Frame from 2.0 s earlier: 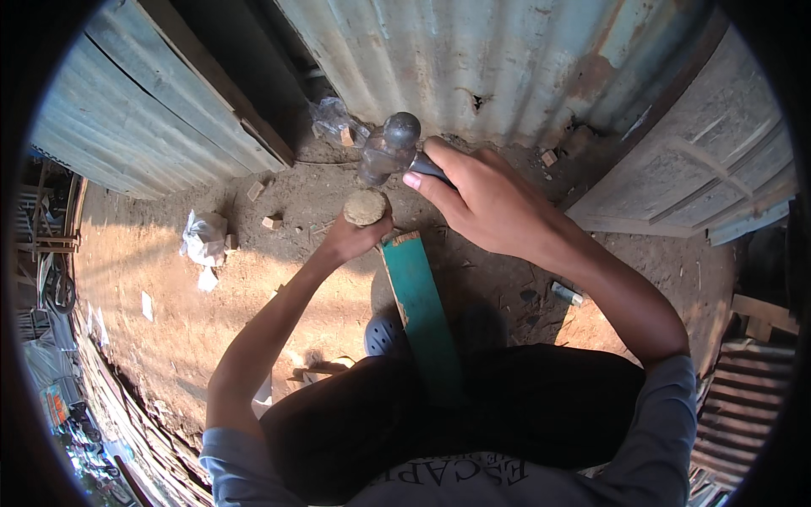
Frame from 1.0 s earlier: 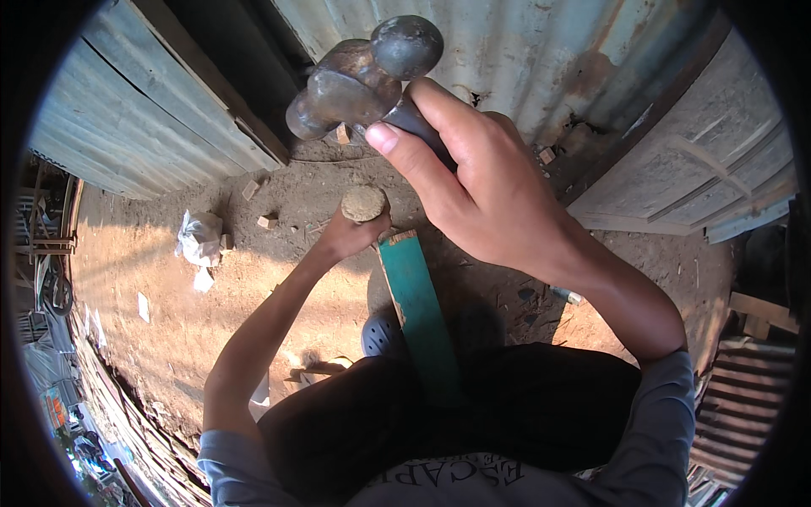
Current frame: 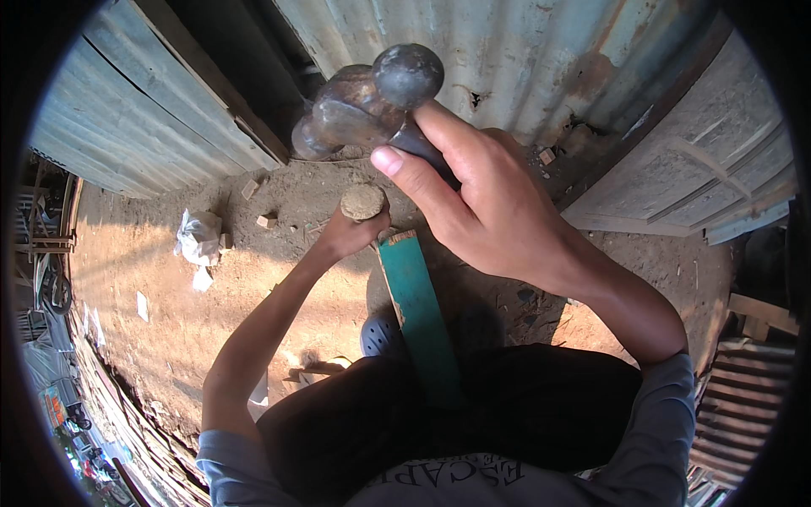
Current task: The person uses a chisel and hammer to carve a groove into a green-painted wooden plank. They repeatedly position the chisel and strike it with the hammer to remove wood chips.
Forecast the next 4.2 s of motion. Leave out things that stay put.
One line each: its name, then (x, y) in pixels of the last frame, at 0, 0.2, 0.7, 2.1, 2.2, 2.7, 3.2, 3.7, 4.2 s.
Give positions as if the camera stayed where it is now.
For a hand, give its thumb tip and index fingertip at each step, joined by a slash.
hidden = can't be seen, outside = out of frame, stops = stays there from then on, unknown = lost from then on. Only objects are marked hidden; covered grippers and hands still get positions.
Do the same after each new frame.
ball-peen hammer with black handle: (408, 137) (407, 140) (400, 187) (464, 258) (466, 270) (509, 309) (509, 331) (517, 302) (560, 276)
chisel with mushroomed wooden handle: (369, 222) (368, 222) (376, 229) (394, 312) (399, 323) (400, 324) (398, 304) (371, 279) (437, 276)
left hand: (386, 214)/(385, 211) (387, 213)/(386, 210) (403, 222)/(398, 195) (409, 348)/(407, 342) (416, 358)/(415, 353) (419, 351)/(418, 346) (425, 338)/(421, 325) (392, 299)/(393, 282) (465, 300)/(468, 289)
right hand: (383, 160)/(426, 170) (383, 163)/(424, 172) (391, 196)/(414, 189) (446, 250)/(445, 254) (442, 265)/(443, 268) (477, 357)/(479, 343) (466, 386)/(473, 379) (469, 351)/(474, 342) (535, 250)/(545, 265)

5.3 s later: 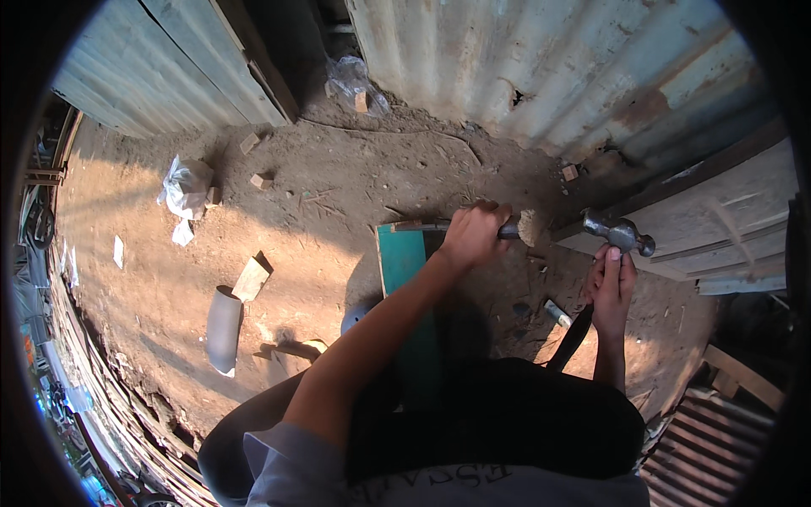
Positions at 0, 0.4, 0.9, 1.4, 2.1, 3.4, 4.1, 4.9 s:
ball-peen hammer with black handle: (601, 285) (556, 284) (578, 286) (555, 285) (556, 295) (581, 298) stops
chisel with mushroomed wooden handle: (465, 227) (468, 228) (464, 223) (467, 229) (435, 243) (465, 221) stops
left hand: (503, 236)/(501, 221) (505, 234)/(502, 218) (502, 225)/(496, 215) (499, 235)/(498, 222) (467, 260)/(469, 246) (498, 225)/(495, 211) stops
right hand: (614, 247)/(598, 258) (559, 233)/(551, 254) (592, 236)/(584, 252) (581, 238)/(571, 256) (568, 256)/(558, 273) (598, 259)/(584, 271) stops

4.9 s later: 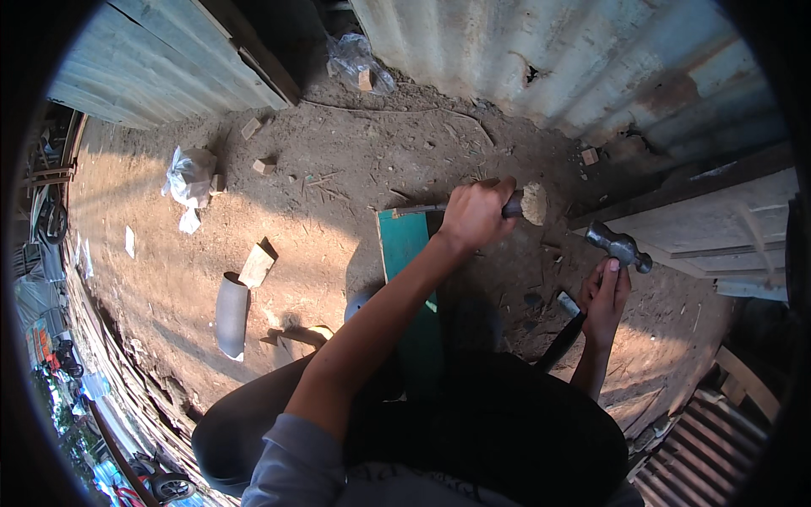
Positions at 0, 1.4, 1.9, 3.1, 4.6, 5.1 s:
ball-peen hammer with black handle: (596, 298) (601, 294) (605, 275) (578, 276) (558, 279) (554, 279)
left hand: (506, 210)/(504, 195) (507, 209)/(503, 197) (507, 211)/(504, 199) (506, 223)/(503, 212) (500, 229)/(497, 215) (500, 225)/(496, 210)
right hand: (615, 258)/(600, 270) (624, 250)/(606, 261) (634, 222)/(615, 235) (597, 231)/(584, 249) (571, 243)/(569, 248) (580, 235)/(569, 255)

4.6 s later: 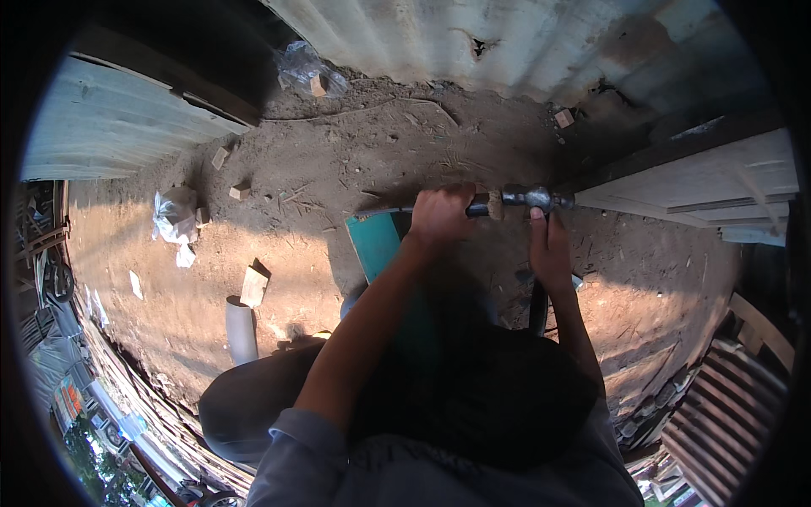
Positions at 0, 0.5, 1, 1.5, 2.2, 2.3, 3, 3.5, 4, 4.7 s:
ball-peen hammer with black handle: (540, 256) (536, 257) (567, 247) (568, 237) (455, 278) (452, 285) (429, 297) (429, 297) (429, 297) (448, 284)
chisel with mushroomed wooden handle: (432, 208) (432, 205) (432, 207) (382, 230) (300, 256) (302, 261) (297, 251) (298, 250) (297, 251) (366, 292)
small wood chip: hidden hidden hidden hidden (350, 240) (350, 240) (355, 233) (355, 221) hidden hidden
left hand: (474, 213)/(468, 199) (473, 209)/(466, 195) (472, 212)/(467, 200) (412, 240)/(412, 222) (319, 251)/(314, 225) (320, 260)/(316, 232) (318, 260)/(304, 222) (314, 258)/(309, 229) (310, 247)/(309, 231) (379, 332)/(392, 306)
right hand: (548, 217)/(549, 222) (557, 208)/(549, 229) (583, 204)/(574, 226) (545, 189)/(544, 198) (424, 299)/(420, 293) (424, 300)/(419, 297) (366, 232)/(367, 208) (365, 201)/(367, 194) (401, 210)/(403, 195) (460, 295)/(456, 268)

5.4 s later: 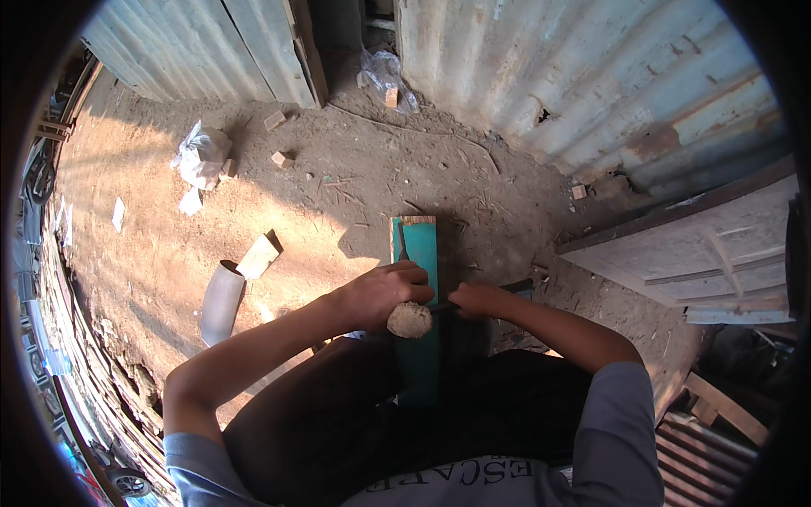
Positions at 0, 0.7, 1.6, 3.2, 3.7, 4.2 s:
ball-peen hammer with black handle: (459, 303) (467, 308) (565, 245) (628, 305) (613, 300) (605, 295)
chisel with mushroomed wooden handle: (405, 279) (408, 285) (420, 269) (479, 232) stops
left hand: (405, 315)/(422, 300) (410, 318)/(424, 308) (418, 310)/(439, 283) (507, 245)/(503, 229) stops
right hand: (461, 311)/(459, 304) (450, 318)/(451, 310) (531, 234)/(543, 233) (640, 282)/(626, 280) (623, 284)/(609, 284) (615, 282)/(600, 284)

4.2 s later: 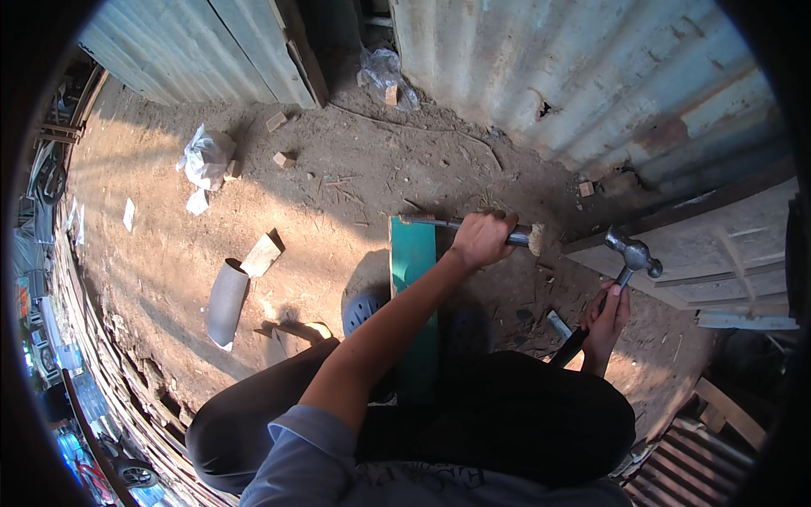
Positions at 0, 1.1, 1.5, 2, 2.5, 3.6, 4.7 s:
ball-peen hammer with black handle: (607, 299) (565, 294) (562, 294) (574, 292) (567, 293) (552, 297) (576, 291)
left hand: (511, 241)/(506, 229) (508, 235)/(503, 222) (504, 245)/(501, 230) (505, 234)/(499, 222) (509, 237)/(503, 225) (498, 240)/(495, 227) (494, 237)/(493, 221)
right hand: (619, 285)/(604, 287) (578, 273)/(564, 280) (567, 274)/(558, 284) (587, 269)/(572, 279) (589, 271)/(576, 281) (561, 276)/(554, 287) (574, 266)/(563, 278)

